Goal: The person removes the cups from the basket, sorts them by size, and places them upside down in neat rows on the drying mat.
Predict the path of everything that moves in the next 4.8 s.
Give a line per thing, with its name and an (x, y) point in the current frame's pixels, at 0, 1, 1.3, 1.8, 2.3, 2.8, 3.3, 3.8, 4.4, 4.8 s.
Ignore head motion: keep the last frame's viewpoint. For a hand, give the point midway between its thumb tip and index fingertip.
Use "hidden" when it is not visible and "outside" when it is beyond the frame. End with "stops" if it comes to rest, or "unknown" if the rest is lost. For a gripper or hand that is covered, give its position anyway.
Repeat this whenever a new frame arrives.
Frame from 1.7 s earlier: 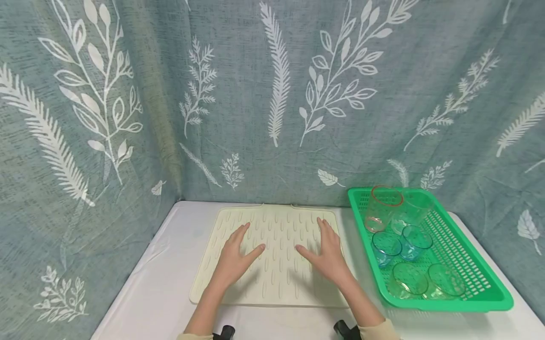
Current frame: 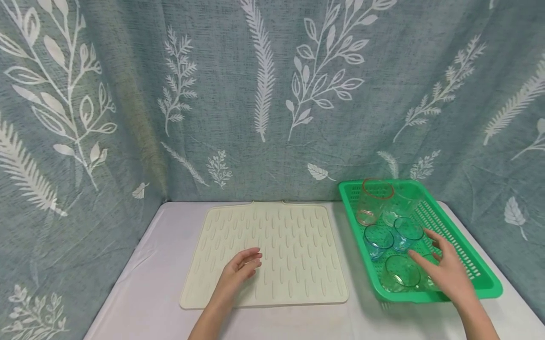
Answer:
green glass cup: (430, 277) (430, 277) (430, 277) (426, 270) (427, 270) (438, 262) (424, 243) (379, 237) (322, 249) (307, 257)
left hand: (249, 250) (248, 256) (247, 256) (246, 257) (248, 255) (248, 256) (249, 257) (249, 257) (254, 256) (263, 259)
right hand: (401, 237) (411, 259) (410, 263) (410, 266) (411, 266) (422, 254) (405, 236) (363, 226) (305, 243) (290, 250)

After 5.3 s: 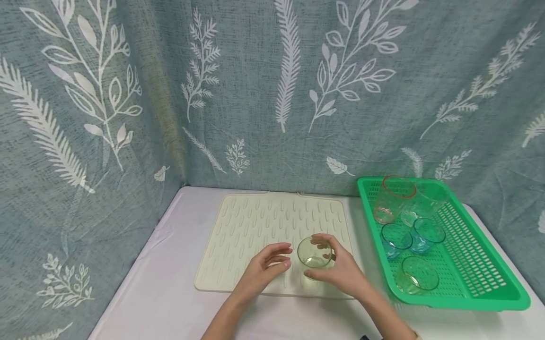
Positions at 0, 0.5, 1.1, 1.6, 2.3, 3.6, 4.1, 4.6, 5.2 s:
green glass cup: (314, 257) (309, 257) (303, 261) (298, 261) (296, 247) (285, 245) (281, 246) (271, 232) (254, 213)
left hand: (279, 250) (283, 250) (285, 251) (285, 253) (269, 240) (217, 239) (205, 250) (205, 255) (207, 256)
right hand: (296, 250) (290, 253) (284, 257) (280, 259) (289, 244) (281, 241) (278, 241) (267, 226) (245, 204)

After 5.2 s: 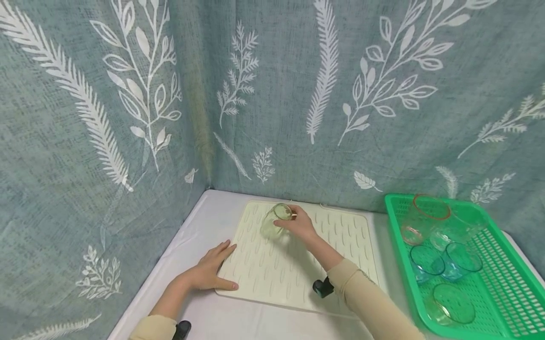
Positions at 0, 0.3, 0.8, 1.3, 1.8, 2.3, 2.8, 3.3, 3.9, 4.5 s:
right hand: (268, 212) (264, 206) (261, 204) (261, 205) (275, 205) (298, 207) (332, 212) (372, 222) (422, 244) (442, 270)

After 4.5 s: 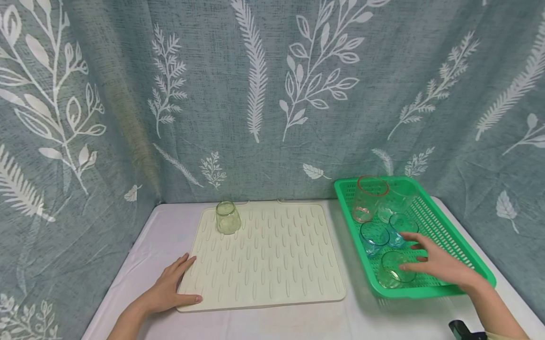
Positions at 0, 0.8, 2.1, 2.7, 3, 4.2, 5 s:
green glass cup: (396, 270) (395, 268) (393, 263) (385, 236) (366, 234) (308, 246) (296, 260)
right hand: (385, 244) (381, 263) (378, 258) (373, 233) (354, 230) (294, 244) (284, 256)

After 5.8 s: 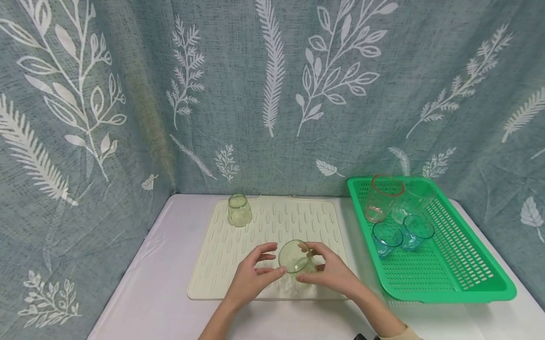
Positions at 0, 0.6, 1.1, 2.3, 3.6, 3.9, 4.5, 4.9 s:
green glass cup: (296, 258) (296, 264) (294, 265) (287, 252) (281, 234) (281, 230) (274, 221) (271, 215)
left hand: (272, 252) (277, 254) (277, 256) (259, 244) (200, 256) stops
right hand: (287, 257) (280, 263) (280, 262) (285, 246) (277, 227) (276, 223) (267, 211) (262, 206)

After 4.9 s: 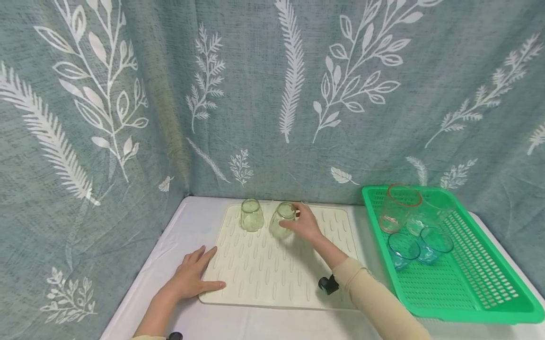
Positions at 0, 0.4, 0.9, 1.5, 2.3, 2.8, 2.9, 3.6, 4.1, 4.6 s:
right hand: (274, 211) (271, 207) (269, 206) (272, 208) (294, 206) (317, 214) (323, 216) (379, 224) (416, 227) (426, 233)

